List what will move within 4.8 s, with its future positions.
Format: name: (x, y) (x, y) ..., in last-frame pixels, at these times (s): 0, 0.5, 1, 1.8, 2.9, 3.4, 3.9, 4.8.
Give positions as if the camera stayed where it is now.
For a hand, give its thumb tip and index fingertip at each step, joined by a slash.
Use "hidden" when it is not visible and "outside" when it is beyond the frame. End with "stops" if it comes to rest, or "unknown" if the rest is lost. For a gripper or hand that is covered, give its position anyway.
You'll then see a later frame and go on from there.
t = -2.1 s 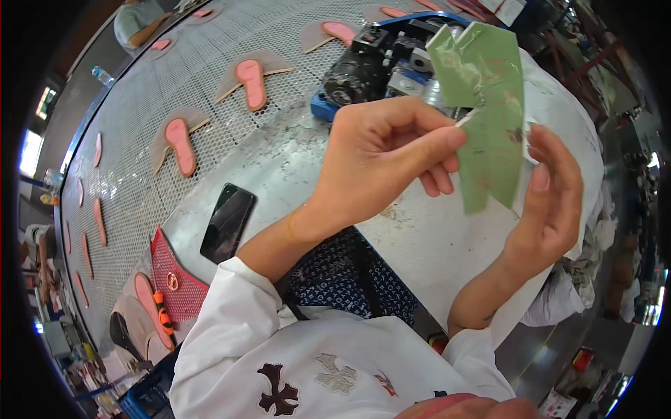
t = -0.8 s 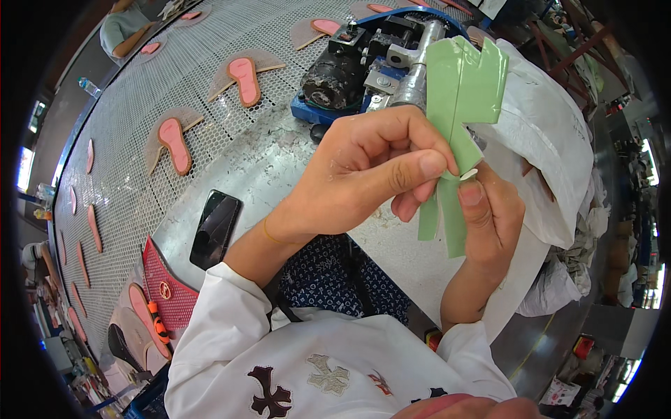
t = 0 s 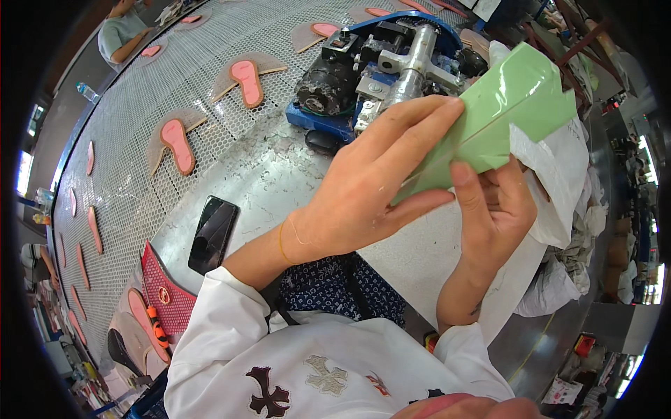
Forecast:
glossy green folded strip: (482, 128) (491, 149) (483, 182) (484, 187) (457, 236) (489, 240) (489, 172) (487, 145)
left hand: (442, 195)/(463, 106) (437, 188)/(453, 99) (413, 192)/(441, 161) (430, 210)/(439, 190) (388, 310)/(375, 303) (426, 345)/(413, 323) (436, 201)/(448, 186) (471, 162)/(482, 131)
right hand: (456, 161)/(465, 140) (448, 186)/(463, 151) (444, 199)/(494, 117) (494, 197)/(497, 162) (461, 275)/(451, 243) (498, 276)/(501, 249) (499, 187)/(520, 167) (507, 144)/(536, 121)

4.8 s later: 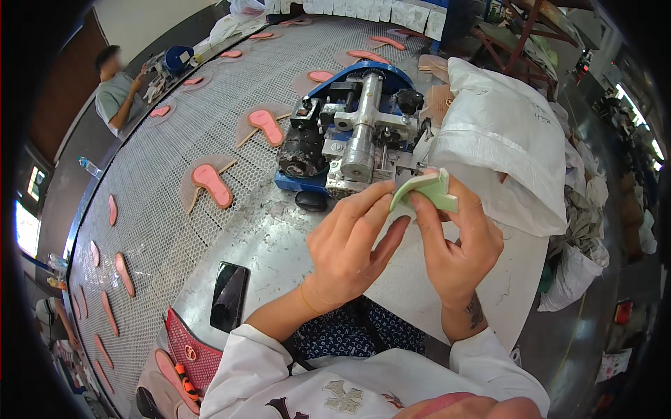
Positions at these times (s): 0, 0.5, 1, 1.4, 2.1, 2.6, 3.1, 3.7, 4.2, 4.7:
glossy green folded strip: (421, 192) (407, 203) (406, 203) (399, 243) (403, 231) (422, 257) (407, 262) stops
stack of tan mesh shoe uppers: hidden hidden hidden hidden hidden hidden (503, 161) hidden hidden (492, 194)
left hand: (397, 217)/(389, 197) (391, 232)/(376, 190) (389, 240)/(392, 204) (387, 247)/(411, 227) (409, 262)/(407, 215) (415, 283)/(426, 243) (416, 282)/(420, 249) (414, 281)/(418, 247) (415, 283)/(419, 250) (407, 283)/(410, 250)
right hand: (416, 197)/(434, 172) (406, 206)/(427, 169) (452, 210)/(440, 171) (434, 237)/(403, 170) (422, 222)/(415, 165) (481, 201)/(482, 193) (524, 142)/(528, 118) (498, 160)/(505, 143) (507, 152)/(511, 140) (508, 196)/(510, 180)

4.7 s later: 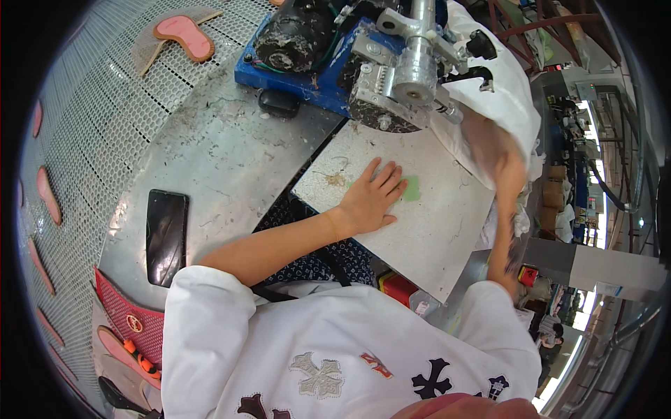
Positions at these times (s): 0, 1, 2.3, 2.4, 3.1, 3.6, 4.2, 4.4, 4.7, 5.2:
stack of tan mesh shoe uppers: (485, 145) (462, 196) (498, 183) stops
tan mesh shoe upper with gold emblem: hidden (481, 207) (479, 219) (480, 218) (478, 225) (466, 230) (466, 234) (469, 230) (455, 220) (399, 210)
left hand: (394, 219)/(403, 181) (406, 252)/(424, 212) outside outside outside (419, 194)/(416, 199) (464, 189)/(454, 220) (462, 182)/(455, 214) (440, 169)/(445, 192) (365, 215)/(381, 233)
right hand: (501, 154)/(507, 141) (466, 236)/(490, 210) (502, 243)/(505, 220) (502, 243)/(504, 221) (505, 237)/(502, 214) (496, 236)/(490, 214) (504, 222)/(482, 216) (509, 218)/(486, 211) (499, 202)/(476, 200) (457, 184)/(434, 193)

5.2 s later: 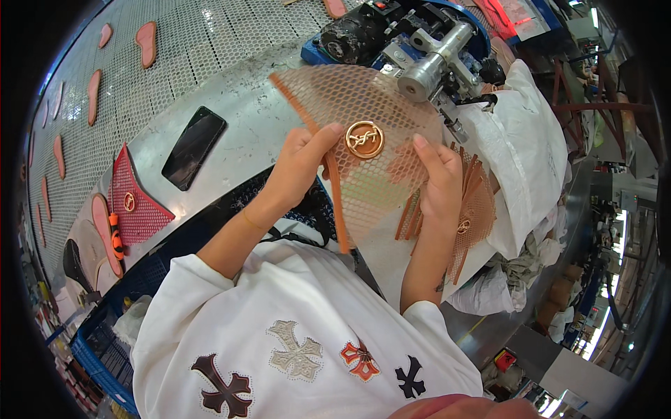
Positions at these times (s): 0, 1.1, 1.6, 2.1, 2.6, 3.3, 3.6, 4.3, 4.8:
tan mesh shoe upper with gold emblem: (365, 139) (265, 106) (323, 140) (307, 140) (300, 143) (322, 139) (203, 39) outside outside
pink insole: (146, 44) (146, 44) (146, 44) (146, 44) (146, 44) (146, 44) (146, 44) (146, 44) outside
left hand: (335, 127)/(347, 154) (293, 127)/(322, 109) (297, 162)/(316, 131) (289, 163)/(300, 124) (287, 163)/(297, 124) (294, 177)/(305, 132) (190, 34)/outside (213, 7)/outside (203, 12)/(175, 3)
right hand: (419, 138)/(400, 144) (425, 172)/(372, 136) (448, 185)/(373, 130) (434, 180)/(355, 126) (423, 178)/(359, 128) (416, 183)/(372, 129) (380, 179)/(358, 147) (339, 184)/(339, 170) (346, 183)/(343, 170)

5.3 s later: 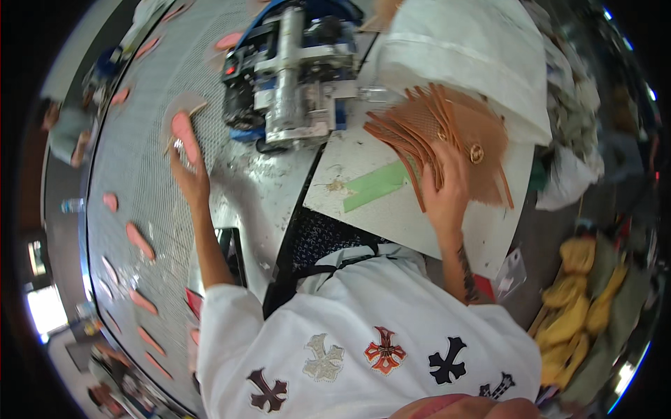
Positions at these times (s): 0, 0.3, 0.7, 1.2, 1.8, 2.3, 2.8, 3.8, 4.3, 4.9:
tan mesh shoe upper with gold emblem: (475, 154) (479, 145) (464, 137) (366, 198) (404, 206) (340, 193) (333, 196) (254, 190) (240, 180) (239, 178)
pink insole: (186, 136) (197, 125) stops
left hand: (198, 155)/(171, 146) (236, 179)/(211, 156) (377, 189)/(368, 147) (356, 168)/(379, 168) (342, 177)/(367, 180) (278, 197)/(304, 189) (313, 245)/(347, 253) (262, 192)/(269, 163) (246, 187)/(252, 155) (243, 186)/(250, 154)
right hand: (426, 169)/(435, 149) (462, 154)/(478, 136) (481, 160)/(491, 139) (424, 181)/(454, 141) (442, 194)/(430, 195) (365, 181)/(358, 183) (363, 177)/(357, 186) (426, 162)/(416, 176) (385, 200)/(388, 209) (379, 198)/(382, 198)

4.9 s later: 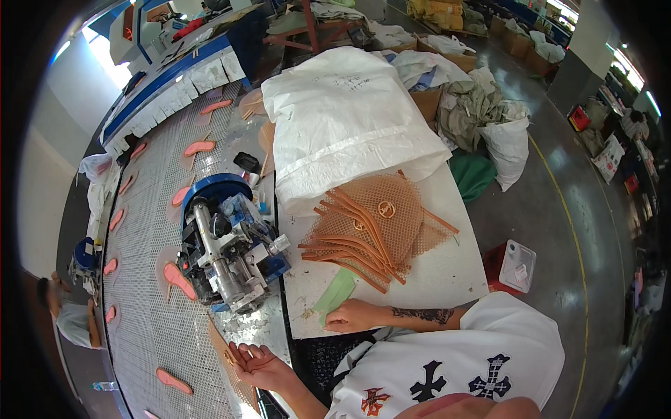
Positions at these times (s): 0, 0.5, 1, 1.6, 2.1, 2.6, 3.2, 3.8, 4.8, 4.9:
tan mesh shoe upper with gold emblem: (231, 358) (230, 362) (231, 364) (233, 362) (231, 389) (232, 376) (188, 320) stops
pink insole: (174, 381) (174, 381) (174, 381) (174, 381) (174, 381) (174, 381) (174, 381) (174, 379) (197, 338) (197, 338)
left hand: (233, 364)/(228, 343) (231, 369)/(226, 348) (233, 369)/(228, 348) (235, 365)/(230, 343) (232, 388)/(234, 369) (222, 412)/(198, 418) (196, 376)/(181, 377) (189, 384)/(187, 394) (229, 359)/(206, 356) (238, 358)/(217, 350)
right hand: (328, 331)/(334, 328) (327, 336)/(331, 332) (328, 333)/(330, 329) (331, 326)/(334, 322) (324, 349)/(325, 347) (334, 366)/(335, 365) (331, 364)/(333, 365) (329, 363)/(331, 365) (372, 267)/(376, 243) (376, 265)/(378, 243)

